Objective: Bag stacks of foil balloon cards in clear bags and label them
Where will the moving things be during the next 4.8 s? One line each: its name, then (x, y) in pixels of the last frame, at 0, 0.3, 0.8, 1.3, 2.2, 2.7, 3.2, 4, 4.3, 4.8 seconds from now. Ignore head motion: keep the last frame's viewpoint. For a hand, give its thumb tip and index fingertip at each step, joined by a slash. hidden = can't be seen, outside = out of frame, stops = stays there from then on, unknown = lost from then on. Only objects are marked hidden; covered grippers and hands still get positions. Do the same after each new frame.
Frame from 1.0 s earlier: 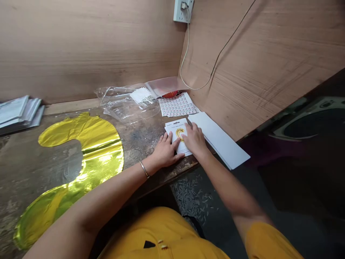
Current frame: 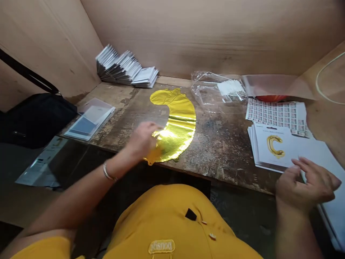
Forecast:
gold foil C balloon: (180, 127) (180, 127) (174, 129) (173, 123) (178, 115) (176, 128) (170, 123) (173, 131) (181, 131) (183, 131)
left hand: (159, 135)/(163, 130) (144, 136)/(143, 132) (141, 128)/(141, 133) (145, 113)/(152, 117) (155, 152)/(165, 147) (165, 140)/(168, 133) (172, 119)/(172, 118) (162, 136)/(165, 137) (161, 145)/(168, 142) (159, 132)/(161, 122)
right hand: (295, 168)/(295, 153) (288, 168)/(289, 154) (180, 147)/(175, 142) (162, 149)/(173, 120) (180, 112)/(172, 109) (184, 120)/(182, 120) (187, 115)/(179, 111) (180, 114)/(178, 116) (178, 113)/(180, 116) (179, 115)/(181, 119)

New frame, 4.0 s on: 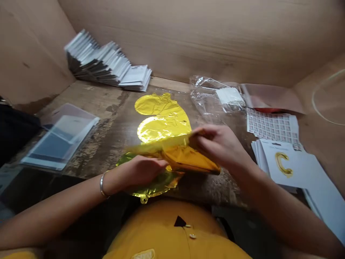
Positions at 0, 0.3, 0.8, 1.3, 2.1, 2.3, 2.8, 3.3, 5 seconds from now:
gold foil C balloon: (175, 147) (178, 142) (179, 143) (174, 140) (175, 139) (174, 141) (175, 140) (173, 137) (171, 147)
left hand: (165, 159)/(167, 158) (164, 169)/(172, 164) (159, 150)/(160, 137) (157, 151)/(159, 137) (176, 167)/(181, 149) (176, 167)/(182, 149) (177, 167)/(182, 148) (146, 122)/(141, 112) (168, 184)/(175, 166)
right hand: (193, 139)/(188, 141) (179, 126)/(181, 129) (180, 126)/(182, 130) (172, 178)/(174, 154) (172, 183)/(177, 155) (191, 190)/(194, 165) (207, 172)/(205, 155) (179, 161)/(175, 148) (191, 165)/(183, 163)

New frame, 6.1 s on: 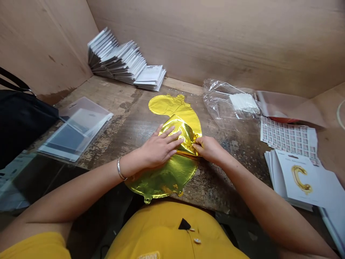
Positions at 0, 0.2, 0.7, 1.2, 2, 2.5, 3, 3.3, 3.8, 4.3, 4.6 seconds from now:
gold foil C balloon: (180, 137) (180, 136) (181, 136) (182, 135) (183, 135) (182, 134) (184, 171) (182, 173) (185, 155) stops
left hand: (174, 149)/(180, 139) (175, 151)/(179, 139) (176, 143)/(177, 131) (175, 140)/(175, 127) (171, 133)/(173, 120) (174, 144)/(178, 132) unknown
right hand: (194, 145)/(195, 151) (194, 144)/(195, 150) (194, 142)/(193, 146) (175, 160)/(177, 140) (175, 159)/(178, 140) (192, 151)/(185, 148) (196, 191)/(188, 169) (191, 190)/(186, 172) (194, 166)/(197, 171) (191, 166)/(183, 156) (194, 166)/(187, 156)

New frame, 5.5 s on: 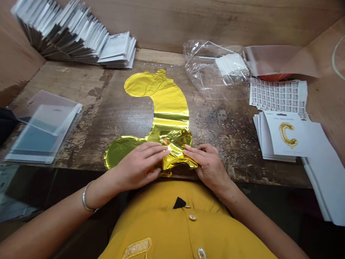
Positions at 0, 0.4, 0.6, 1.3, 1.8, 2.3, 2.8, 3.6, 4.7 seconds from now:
white folding balloon card with gold C: (287, 135) (287, 135) (287, 135) (287, 135) (287, 135) (305, 132) (165, 120) (175, 138) (180, 139)
gold foil C balloon: (177, 151) (175, 147) (175, 144) (173, 144) (290, 128) outside (225, 122) hidden hidden
left hand: (157, 163)/(170, 154) (164, 153)/(166, 154) (164, 149)/(160, 152) (163, 155)/(170, 144) (188, 140)/(195, 133) (285, 125)/(297, 125) (159, 115)/(158, 119) (167, 155)/(171, 133) (155, 135)/(159, 125)
right hand: (196, 158)/(183, 152) (189, 151)/(188, 154) (188, 148)/(191, 154) (187, 154)/(179, 140) (298, 146)/(287, 137) outside (237, 136)/(235, 133) (192, 140)/(191, 134) (187, 148)/(178, 136)

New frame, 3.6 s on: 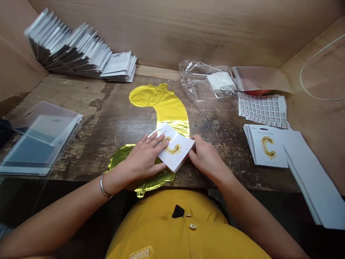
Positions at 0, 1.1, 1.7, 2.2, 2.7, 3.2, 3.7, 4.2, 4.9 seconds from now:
white folding balloon card with gold C: (172, 147) (179, 148) (162, 145) (177, 136) (180, 132) (212, 152) (193, 158) (190, 159) (191, 159)
clear plastic bag: hidden hidden hidden (46, 133) (58, 129) (155, 133) (154, 135) (149, 139) (149, 139)
left hand: (166, 164)/(169, 142) (157, 145)/(159, 136) (155, 151)/(154, 144) (49, 128)/(51, 127) (59, 109)/(59, 113) (170, 140)/(170, 143) (172, 148)/(177, 136) (169, 149)/(174, 136) (167, 152)/(173, 137)
right hand: (189, 148)/(188, 143) (185, 157)/(177, 145) (173, 146)/(165, 142) (178, 137)/(177, 135) (182, 133)/(182, 130) (220, 154)/(217, 152) (201, 159)/(197, 156) (198, 161)/(192, 157) (199, 158)/(194, 155)

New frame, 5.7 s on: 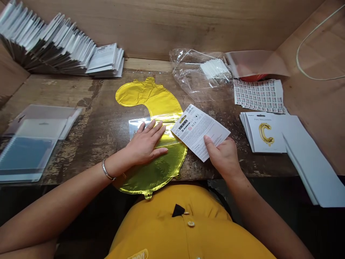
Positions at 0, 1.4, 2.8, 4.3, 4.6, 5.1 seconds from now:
white folding balloon card with gold C: (200, 132) (199, 126) (184, 139) (184, 141) (185, 141) (177, 141)
left hand: (167, 149)/(166, 127) (167, 129)/(166, 126) (164, 141)/(170, 127) (165, 142)/(168, 126) (164, 142)/(169, 129) (162, 143)/(165, 126)
right hand: (206, 136)/(204, 132) (204, 130)/(202, 127) (192, 142)/(187, 137) (191, 139)/(188, 134) (191, 138)/(188, 134) (185, 136)/(182, 132)

